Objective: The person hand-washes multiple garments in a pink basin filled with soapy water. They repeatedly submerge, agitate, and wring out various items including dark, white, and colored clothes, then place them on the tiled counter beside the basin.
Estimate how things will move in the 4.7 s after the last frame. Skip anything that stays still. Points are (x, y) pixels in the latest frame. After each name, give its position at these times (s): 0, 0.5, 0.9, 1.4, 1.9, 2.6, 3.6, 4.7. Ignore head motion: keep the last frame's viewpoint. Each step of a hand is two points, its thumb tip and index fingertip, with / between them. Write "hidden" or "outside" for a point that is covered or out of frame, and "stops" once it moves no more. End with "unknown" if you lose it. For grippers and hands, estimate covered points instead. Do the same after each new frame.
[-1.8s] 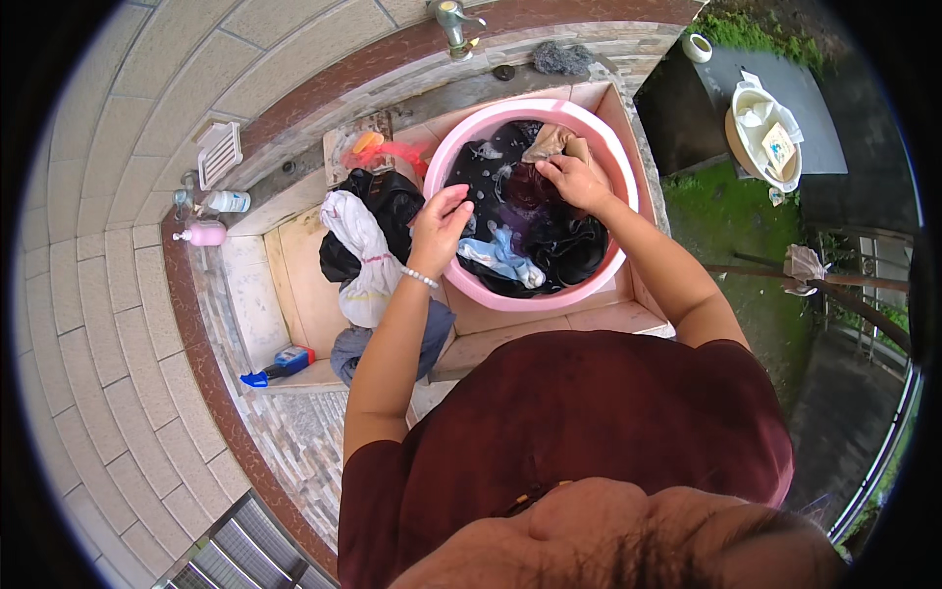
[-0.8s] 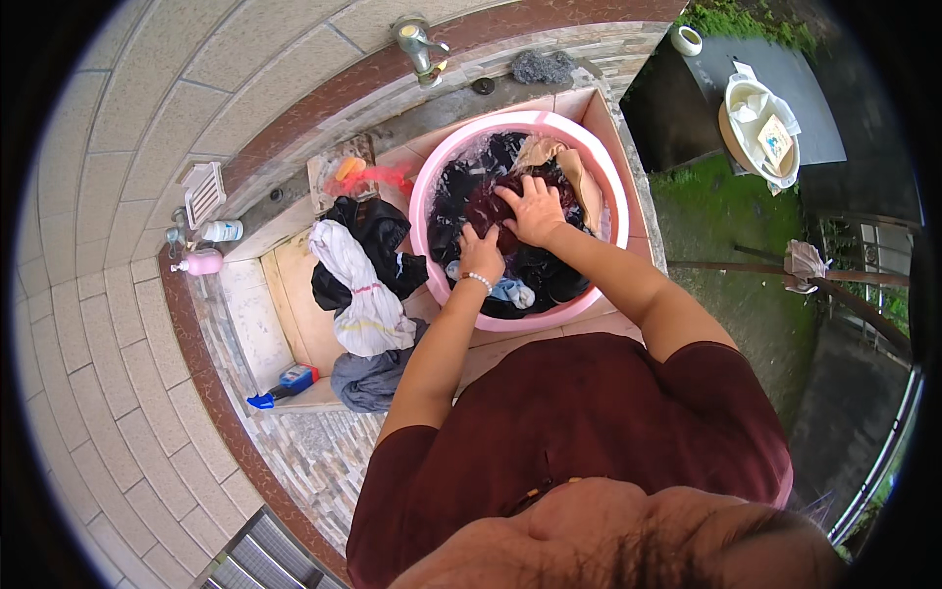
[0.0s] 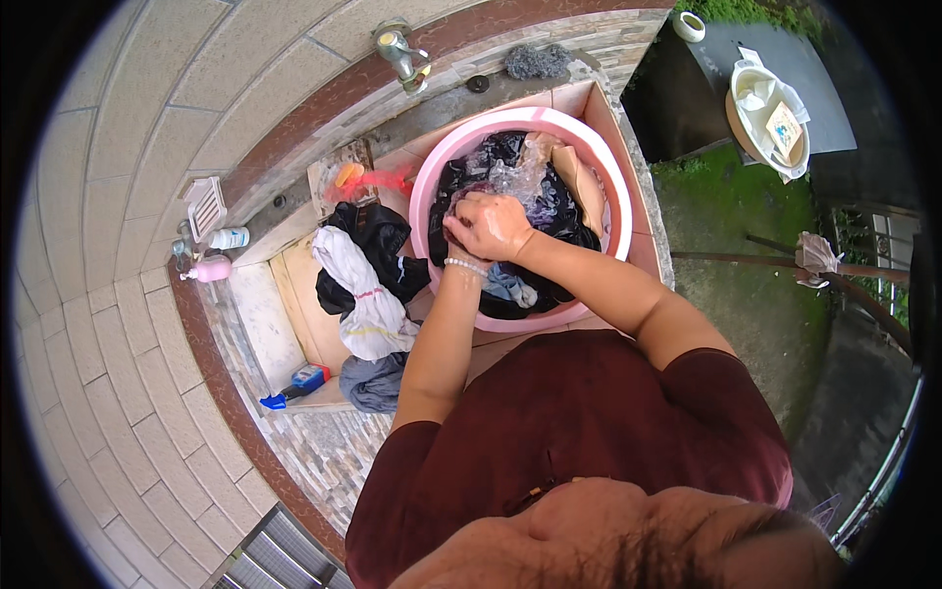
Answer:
maroon garment: (465, 206) (494, 211) (468, 225) (498, 212) (482, 201) (489, 199) (489, 173) (489, 272)
left hand: (453, 194)/(488, 187) (500, 251)/(500, 228) (431, 209)/(460, 193) (465, 204)/(453, 202) (448, 200)/(462, 193) (472, 205)/(446, 195) (471, 198)/(457, 171) (456, 231)/(479, 213)
right hand: (450, 223)/(465, 220) (525, 208)/(510, 191) (459, 276)/(455, 267) (501, 161)/(515, 160) (499, 187)/(506, 182) (502, 157)/(517, 153) (542, 150)/(537, 141) (513, 247)/(473, 264)

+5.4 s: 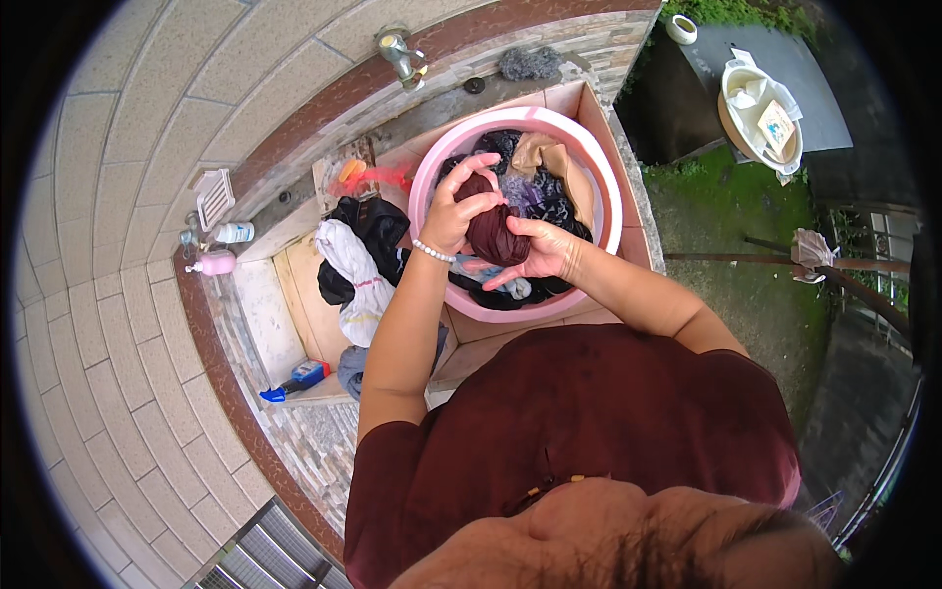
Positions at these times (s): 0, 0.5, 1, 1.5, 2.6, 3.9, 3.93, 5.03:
maroon garment: (490, 224) (494, 247) (480, 216) (349, 260) (347, 272) stops
purple garment: (518, 194) (518, 194) (518, 194) (518, 194) (451, 244) (478, 197) (464, 201) (482, 216)
left hand: (496, 199)/(496, 163) (512, 203)/(501, 221) (451, 247)/(443, 205) (322, 334)/(306, 325) (468, 207)/(491, 202) (449, 190)/(478, 186) (451, 190)/(479, 185) (466, 200)/(485, 190)
right hand: (511, 217)/(470, 229) (481, 275)/(479, 262) (494, 196)/(480, 198) (376, 206)/(383, 206) (474, 189)/(463, 199) (449, 254)/(459, 242) (449, 249)/(460, 239) (463, 206)/(476, 200)

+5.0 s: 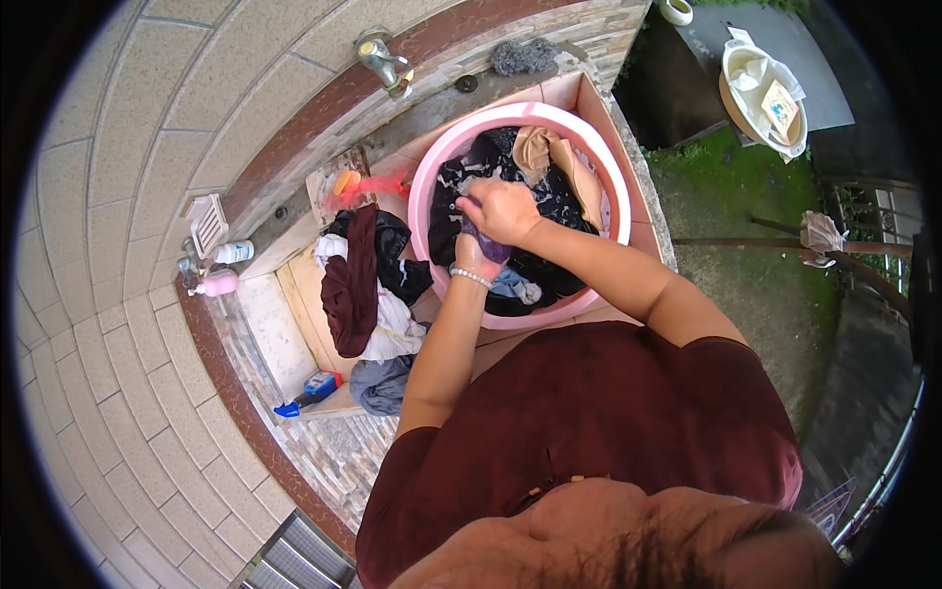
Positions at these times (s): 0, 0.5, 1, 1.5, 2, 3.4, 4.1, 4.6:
purple garment: (487, 240) (509, 208) (484, 196) (499, 262) (501, 271) (373, 308) (327, 296) (341, 314)
pale lavender-white towel: hidden hidden hidden hidden hidden hidden (497, 225) (444, 178)
left hand: (468, 205)/(487, 193) (515, 238)/(501, 213) (494, 223)/(479, 198) (475, 239)/(485, 229) (507, 244)/(499, 233) (391, 342)/(361, 336) (363, 328)/(338, 314) (493, 231)/(471, 195)
right hand: (466, 213)/(478, 206) (529, 202)/(530, 189) (522, 158)/(520, 174) (494, 239)/(501, 260) (512, 269)/(486, 283) (365, 274)/(375, 267) (503, 217)/(506, 210) (422, 128)/(394, 134)

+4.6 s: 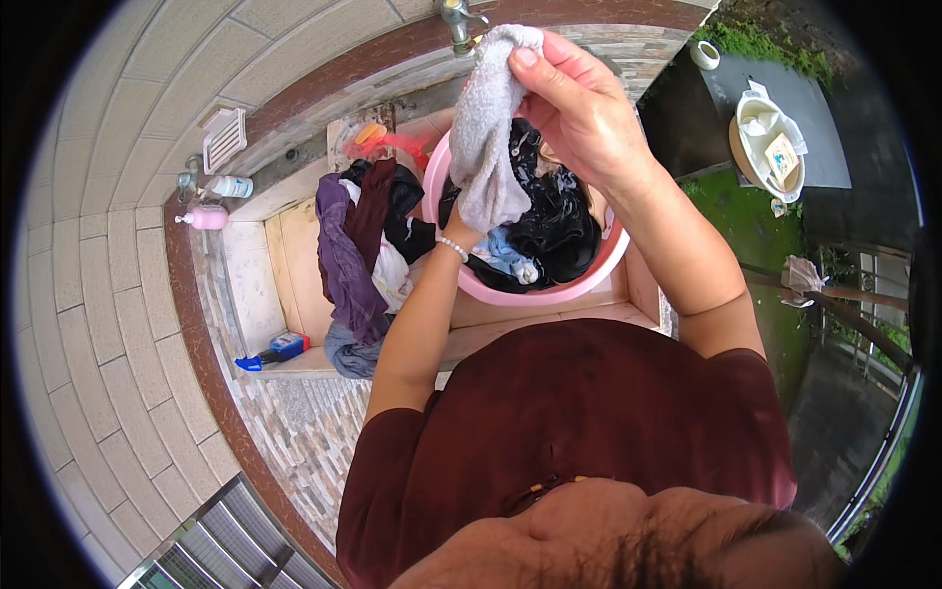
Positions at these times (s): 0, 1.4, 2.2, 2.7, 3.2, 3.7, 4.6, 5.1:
pale lavender-white towel: (489, 133) (495, 188) (499, 199) (501, 202) (507, 194) (471, 129) (485, 177) (469, 148)
left hand: (508, 204)/(494, 167) (495, 167)/(514, 165) (454, 166)/(485, 165) (485, 172)/(502, 173) (491, 196)/(488, 184) (403, 122)/(401, 96) (458, 135)/(468, 111) (458, 163)/(489, 150)
right hand: (520, 60)/(489, 60) (490, 167)/(502, 164) (493, 225)/(487, 210) (495, 164)/(505, 171) (539, 197)/(527, 161) (526, 152)/(509, 128) (510, 185)/(506, 157) (469, 138)/(453, 108)

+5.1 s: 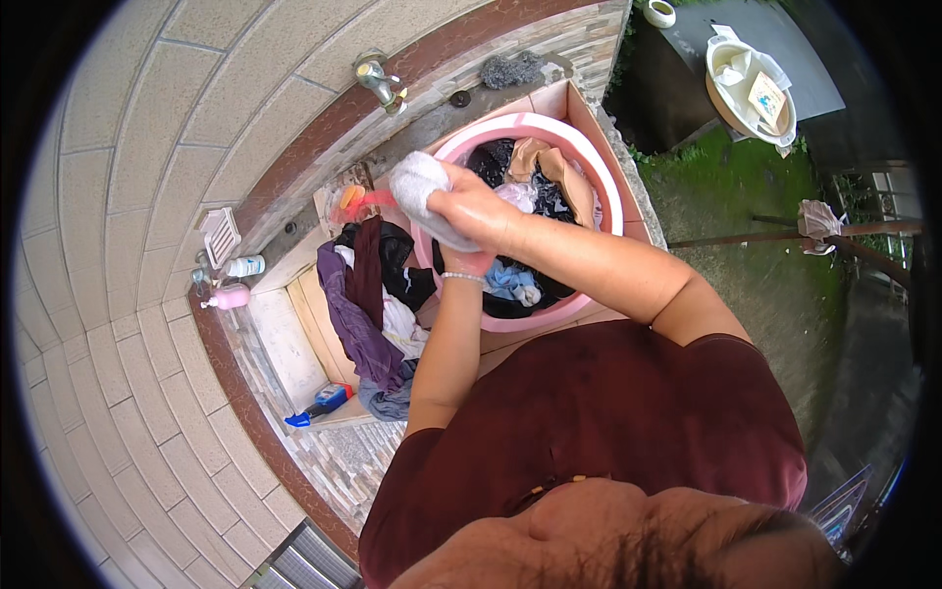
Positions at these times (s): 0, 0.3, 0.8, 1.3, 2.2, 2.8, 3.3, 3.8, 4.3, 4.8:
pale lavender-white towel: (431, 199) (463, 240) (502, 205) (474, 236) (494, 209) (443, 226) (537, 226) (474, 202) (482, 216) (479, 219)
left hand: (432, 209)/(460, 187) (448, 235)/(460, 205) (504, 233)/(487, 215) (440, 213)/(476, 201) (492, 247)/(492, 215) (503, 221)/(456, 183) (540, 257)/(540, 194) (452, 215)/(439, 174) (475, 202)/(484, 202) (526, 259)/(527, 258)
right hand: (415, 202)/(397, 175) (456, 268)/(455, 227) (523, 206)/(524, 180) (476, 259)/(471, 245) (531, 216)/(515, 204) (451, 231)/(427, 214) (526, 170)/(502, 199) (507, 155)/(477, 160) (455, 297)/(453, 280) (480, 313)/(477, 305)

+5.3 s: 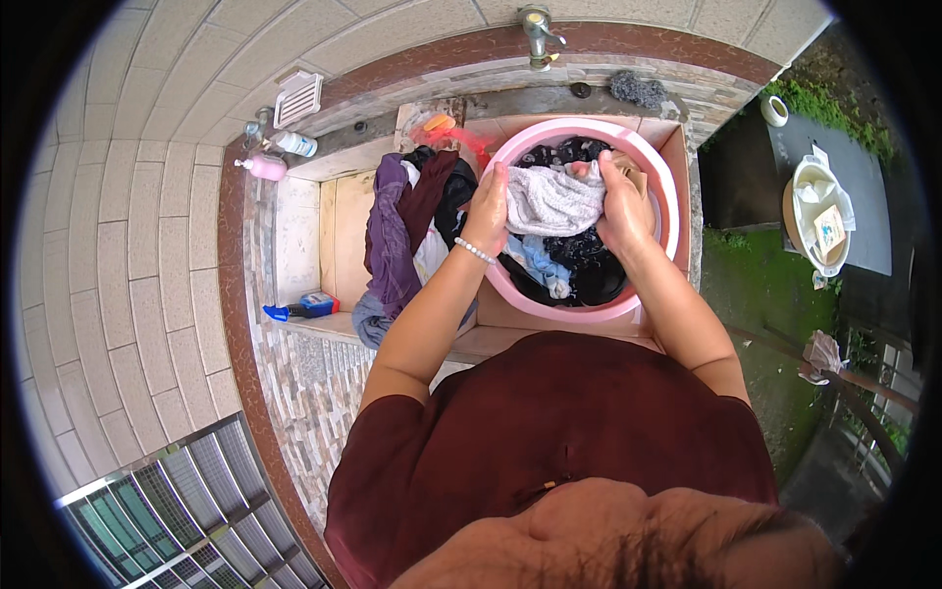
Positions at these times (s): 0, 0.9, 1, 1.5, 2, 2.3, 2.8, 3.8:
pale lavender-white towel: (553, 199) (426, 218) (429, 218) (415, 227) stops
light blue cloth: (540, 265) (540, 265) (540, 265) (533, 249) (575, 193) (575, 191) (556, 216) (564, 199)
left hand: (500, 162)/(525, 174) (405, 251)/(386, 213) (413, 244)/(397, 215) (470, 238)/(468, 214) (539, 204)/(536, 196) (537, 188)/(546, 189) (549, 196)/(558, 205) (532, 189)/(544, 188)
right hand: (590, 160)/(570, 181) (471, 196)/(476, 188) (512, 210)/(515, 198) (542, 230)/(545, 226) (611, 198)/(609, 185) (594, 195)/(598, 194) (555, 172)/(563, 187) (590, 170)/(598, 173)

